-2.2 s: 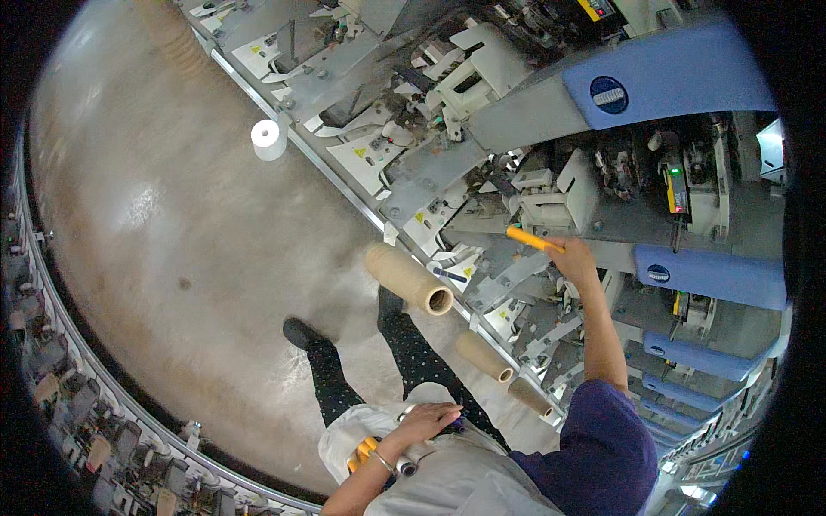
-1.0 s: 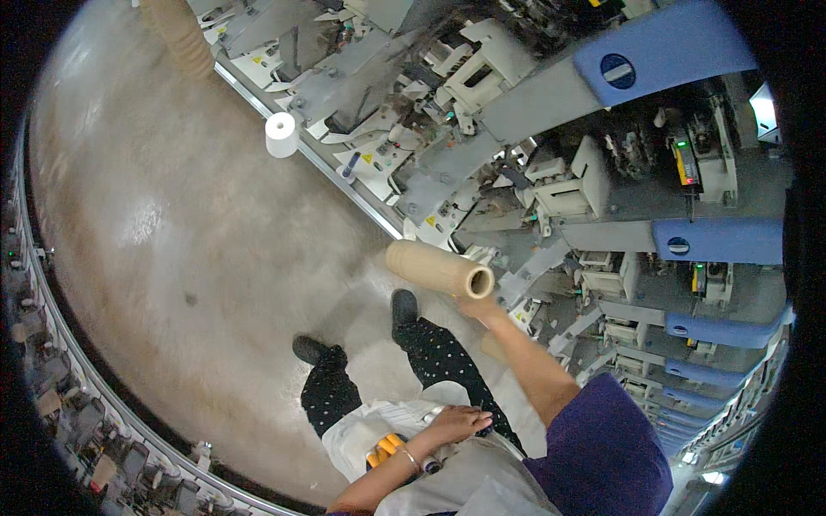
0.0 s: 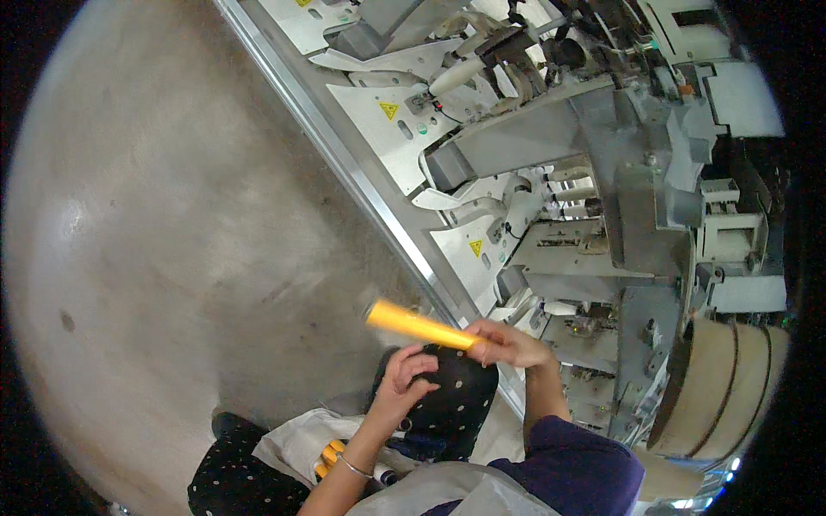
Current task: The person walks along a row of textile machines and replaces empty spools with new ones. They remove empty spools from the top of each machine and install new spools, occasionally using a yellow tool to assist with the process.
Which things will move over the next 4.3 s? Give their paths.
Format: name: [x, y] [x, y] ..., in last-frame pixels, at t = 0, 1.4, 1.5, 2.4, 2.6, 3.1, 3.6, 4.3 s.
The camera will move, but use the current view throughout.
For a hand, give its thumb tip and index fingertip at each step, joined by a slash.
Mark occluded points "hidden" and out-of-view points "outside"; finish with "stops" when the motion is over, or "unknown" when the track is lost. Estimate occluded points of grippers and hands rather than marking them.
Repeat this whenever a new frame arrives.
yellow plastic bobbin tube: [423, 328] [420, 383] [419, 383] [417, 386] [411, 391] [386, 398] [587, 392] [753, 286]
left hand: [426, 382]/[417, 343] [453, 384]/[464, 366] [453, 383]/[464, 367] [450, 384]/[461, 369] [447, 391]/[458, 376] [371, 375]/[417, 368] [356, 372]/[384, 356] [390, 380]/[373, 364]
right hand: [472, 349]/[459, 341] [564, 177]/[564, 184] [567, 176]/[567, 184] [553, 186]/[556, 187] [554, 190]/[555, 194] [464, 403]/[436, 396] [615, 399]/[620, 381] [751, 259]/[743, 257]

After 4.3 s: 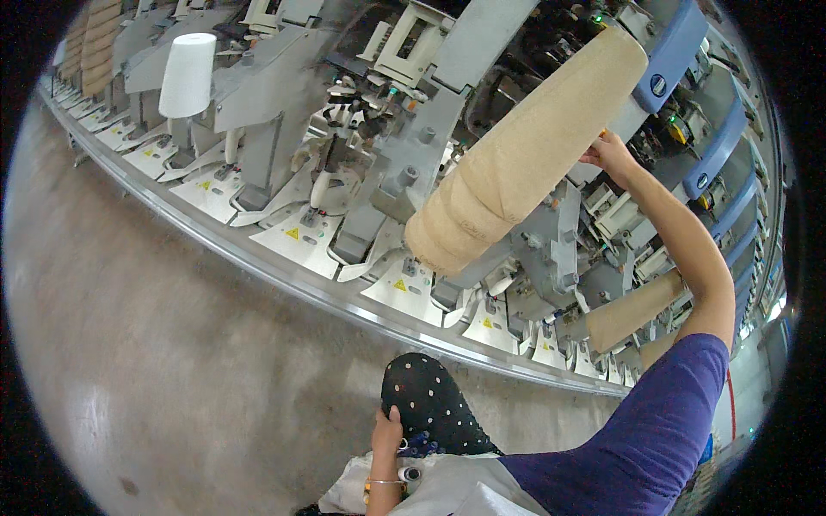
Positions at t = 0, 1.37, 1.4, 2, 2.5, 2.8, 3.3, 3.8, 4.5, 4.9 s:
yellow plastic bobbin tube: [603, 137] hidden hidden [592, 120] [570, 162] [596, 147] [649, 150] [656, 148] [551, 161] [540, 181]
left hand: [394, 407]/[380, 407] [390, 407]/[375, 409] [390, 407]/[375, 409] [397, 406]/[381, 410] [478, 433]/[479, 433] [519, 438]/[527, 455] [649, 401]/[635, 425] [731, 304]/[703, 350] [766, 333]/[714, 404] [725, 290]/[693, 343]
right hand: [579, 126]/[577, 131] [559, 150]/[561, 157] [555, 158]/[557, 165] [586, 126]/[589, 132] [592, 130]/[585, 139] [610, 115]/[605, 128] [639, 112]/[639, 134] [641, 106]/[637, 134] [549, 150]/[544, 154] [537, 172]/[533, 180]

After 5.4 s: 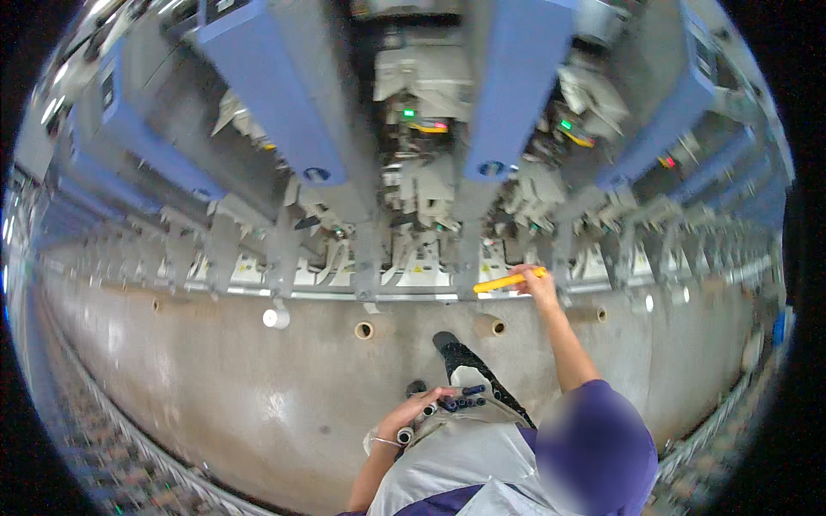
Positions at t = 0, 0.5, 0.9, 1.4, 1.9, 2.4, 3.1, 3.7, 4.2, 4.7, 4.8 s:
yellow plastic bobbin tube: [510, 280] [580, 444] [616, 463] [649, 436] [713, 367] [746, 312] hidden hidden hidden hidden hidden
left hand: [441, 391]/[456, 394] [507, 453]/[518, 444] [613, 440]/[609, 434] [675, 419]/[670, 419] [724, 355]/[719, 359] [748, 275]/[745, 275] unknown
right hand: [524, 267]/[514, 270] [589, 440]/[584, 439] [622, 459]/[618, 458] [655, 436]/[650, 436] [660, 442]/[656, 444] [748, 308]/[745, 311] [749, 268]/[748, 270] [748, 263]/[747, 265] [747, 264]/[746, 265] stops

